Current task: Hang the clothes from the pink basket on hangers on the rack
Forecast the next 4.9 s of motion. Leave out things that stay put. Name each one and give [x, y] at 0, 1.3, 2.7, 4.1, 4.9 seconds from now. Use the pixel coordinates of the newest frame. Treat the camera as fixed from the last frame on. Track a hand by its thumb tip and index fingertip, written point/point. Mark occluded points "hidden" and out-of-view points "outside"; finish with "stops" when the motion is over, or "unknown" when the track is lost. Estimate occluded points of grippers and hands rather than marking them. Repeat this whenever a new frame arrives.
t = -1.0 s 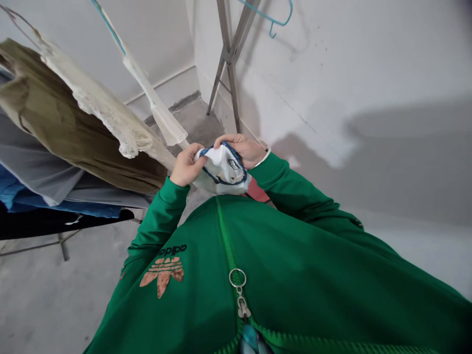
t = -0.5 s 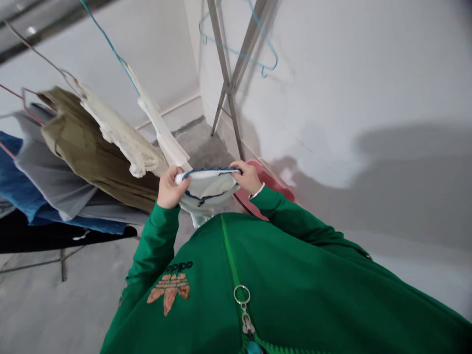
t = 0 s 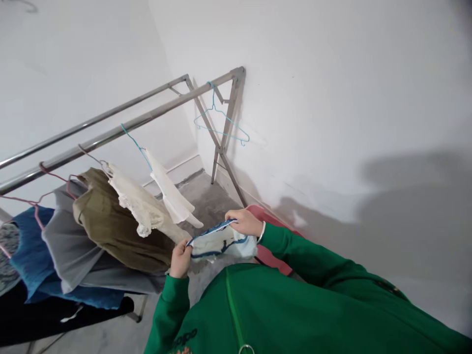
white top with blue trim: [220, 244] [202, 244] [207, 243] [196, 254] [205, 250]
turquoise hanger: [220, 123] [249, 194] [212, 228] [191, 233] [199, 234]
left hand: [194, 244]/[193, 247] [193, 234]/[193, 232] [194, 241]/[194, 241] [168, 250]/[167, 249] [178, 249]/[177, 249]
right hand: [229, 224]/[226, 224] [253, 200]/[246, 196] [232, 232]/[233, 233] [235, 240]/[235, 240] [241, 242]/[233, 237]

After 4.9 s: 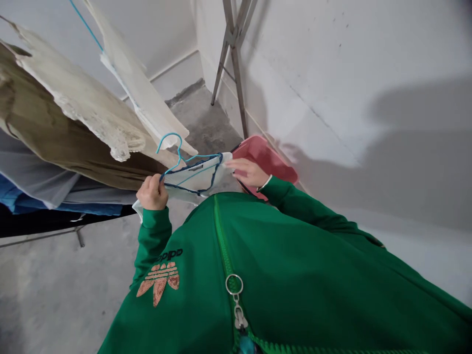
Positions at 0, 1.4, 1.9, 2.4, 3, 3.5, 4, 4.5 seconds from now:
white top with blue trim: [193, 179] [203, 167] [209, 168] [205, 169] [201, 167] [208, 178] [247, 158] [173, 34]
turquoise hanger: [186, 163] [194, 146] [200, 144] [199, 141] [195, 148] [203, 166] [222, 92] outside
left hand: [162, 177]/[162, 177] [156, 185]/[159, 177] [162, 172]/[166, 175] [164, 169]/[160, 172] [158, 166]/[149, 176] [166, 174]/[160, 181] [192, 187]/[192, 183] [194, 200]/[194, 197]
right hand: [233, 173]/[226, 167] [243, 140]/[240, 138] [251, 136]/[247, 134] [246, 135]/[240, 134] [246, 136]/[243, 134] [248, 168]/[254, 172] [278, 126]/[269, 134] outside/[190, 0]

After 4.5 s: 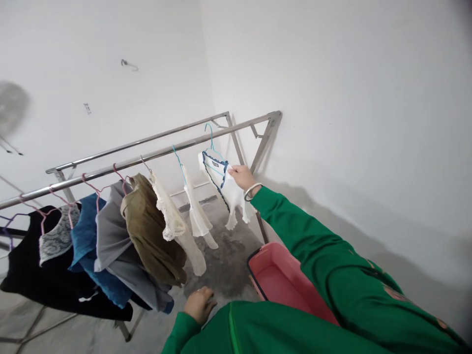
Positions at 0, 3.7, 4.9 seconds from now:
white top with blue trim: [227, 187] [211, 192] [265, 234]
turquoise hanger: [213, 152] [198, 168] [198, 168]
left hand: [212, 303]/[213, 300] [167, 290]/[176, 282] [218, 241]/[223, 242]

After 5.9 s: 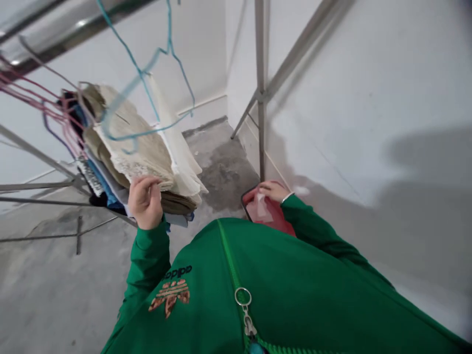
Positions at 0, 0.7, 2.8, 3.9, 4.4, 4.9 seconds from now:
turquoise hanger: [142, 77] [146, 86] [146, 118] stops
plain white top: [178, 148] [186, 150] [273, 215] hidden [266, 223] hidden
cream lace top: [136, 148] [136, 148] [150, 151] hidden [344, 201] [258, 216]
olive shirt: [111, 167] [111, 167] [111, 167] [111, 167] [124, 165] [132, 164]
pale pink hanger: [74, 87] [74, 87] [101, 135] [104, 147] [140, 95] [140, 95]
left hand: [156, 186]/[159, 182] [197, 145]/[191, 151] [145, 180]/[135, 173] [118, 209]/[121, 202] unknown
right hand: [254, 191]/[251, 190] [229, 199]/[229, 198] [276, 201]/[275, 190] unknown

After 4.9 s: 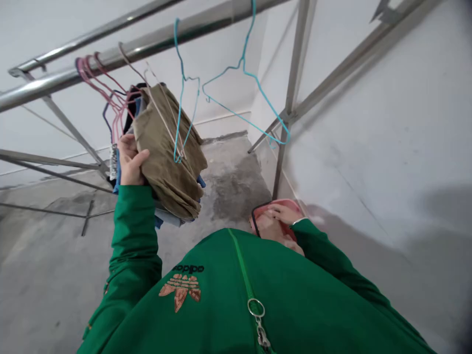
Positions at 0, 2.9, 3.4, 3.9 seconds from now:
turquoise hanger: [245, 93] [234, 101] [264, 110] [318, 84]
turquoise hanger: [185, 106] [185, 106] [278, 85] [353, 57]
olive shirt: [170, 152] [272, 218] stops
pale pink hanger: [162, 108] hidden [260, 102] [312, 81]
pink hanger: [127, 93] hidden [269, 115] [328, 88]
right hand: [268, 211]/[266, 212] [252, 125]/[246, 114] [276, 104]/[266, 101] [338, 98]/[335, 85]

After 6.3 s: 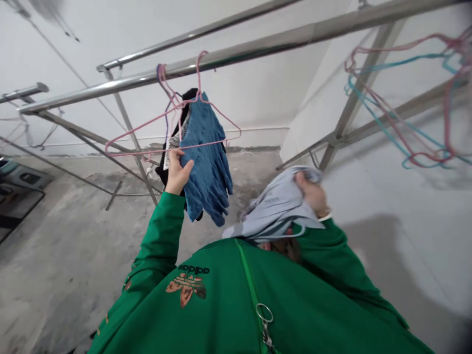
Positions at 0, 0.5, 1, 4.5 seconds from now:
blue shirt: [205, 162] [199, 149] [198, 163] [307, 247]
black top with lace collar: [176, 138] [176, 138] [176, 138] [196, 147]
pink hanger: [177, 100] [192, 91] [174, 105] [305, 127]
left hand: [190, 162]/[182, 155] [181, 163]/[179, 151] [185, 180]/[178, 171] [183, 151]/[180, 142]

